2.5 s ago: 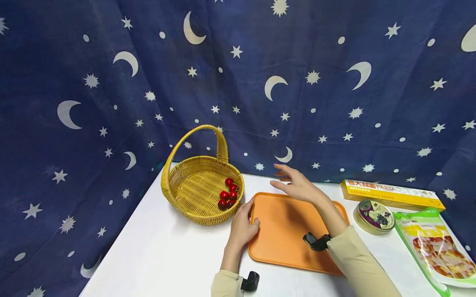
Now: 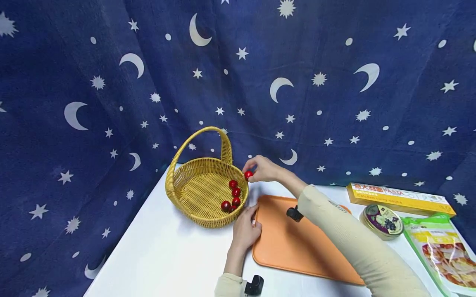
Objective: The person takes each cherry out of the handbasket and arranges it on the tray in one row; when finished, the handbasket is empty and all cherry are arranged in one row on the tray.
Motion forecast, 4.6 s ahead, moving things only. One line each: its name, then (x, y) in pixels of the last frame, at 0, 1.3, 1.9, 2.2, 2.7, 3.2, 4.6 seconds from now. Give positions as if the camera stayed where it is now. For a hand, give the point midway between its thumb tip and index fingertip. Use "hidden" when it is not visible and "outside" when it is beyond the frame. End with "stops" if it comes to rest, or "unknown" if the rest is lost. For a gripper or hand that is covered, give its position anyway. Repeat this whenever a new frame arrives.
red cherry: (248, 175) (276, 212) stops
right hand: (249, 179) (276, 213) (274, 193) (257, 181) (228, 177) (211, 186) (224, 209)

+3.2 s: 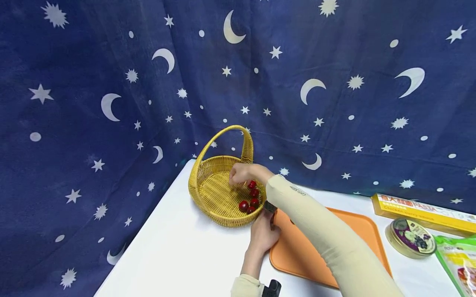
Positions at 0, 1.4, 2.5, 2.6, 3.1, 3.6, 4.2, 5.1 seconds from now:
dark red cherry: (243, 206) hidden (300, 194) (307, 198) (312, 217) (311, 218) stops
right hand: (231, 185) (243, 209) (299, 197) (306, 202) (314, 218) (313, 222) (312, 223) (311, 210)

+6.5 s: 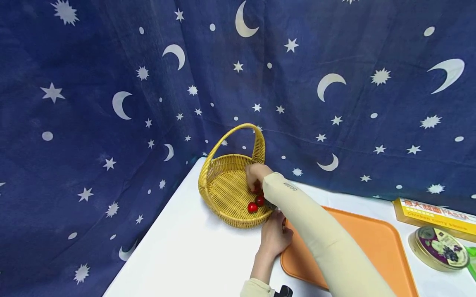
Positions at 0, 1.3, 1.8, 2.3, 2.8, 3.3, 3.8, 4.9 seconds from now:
red cherry: hidden (332, 202) (339, 224) (336, 225) stops
red cherry: (288, 205) (288, 205) (288, 205) (288, 205) (288, 205) (288, 205) (288, 205) (265, 203)
right hand: (256, 189) (329, 203) (340, 226) (336, 228) (337, 226) (344, 207) (303, 184) (254, 197)

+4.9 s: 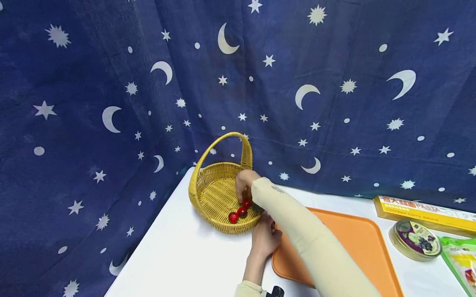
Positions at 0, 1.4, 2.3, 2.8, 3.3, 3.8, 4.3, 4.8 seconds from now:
red cherry: (246, 204) hidden (334, 229) (330, 234) (337, 230) (332, 228) stops

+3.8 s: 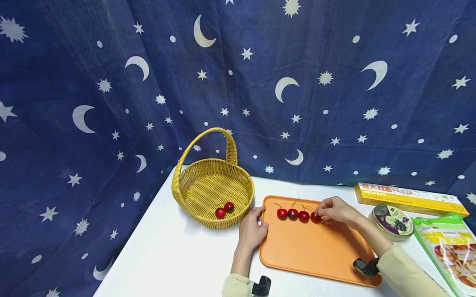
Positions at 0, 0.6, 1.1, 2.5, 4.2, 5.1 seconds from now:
dark red cherry: (229, 207) (229, 207) (229, 207) (226, 214) (215, 203) (261, 185)
right hand: (320, 216) (318, 218) (306, 193) (219, 218) (216, 206) (262, 187)

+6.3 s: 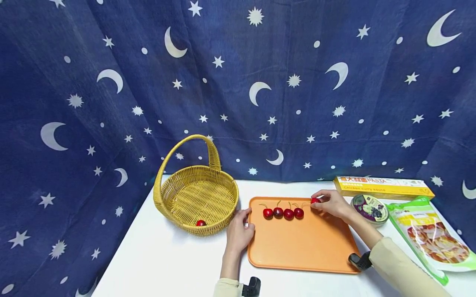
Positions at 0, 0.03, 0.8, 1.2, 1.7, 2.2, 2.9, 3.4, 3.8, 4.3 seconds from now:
dark red cherry: (315, 201) (315, 201) (309, 210) (309, 211) (311, 211) (309, 212) (309, 212) hidden hidden hidden
right hand: (314, 204) (314, 204) (313, 214) (312, 212) (313, 209) (311, 211) (295, 181) (241, 179) (213, 189) (202, 212)

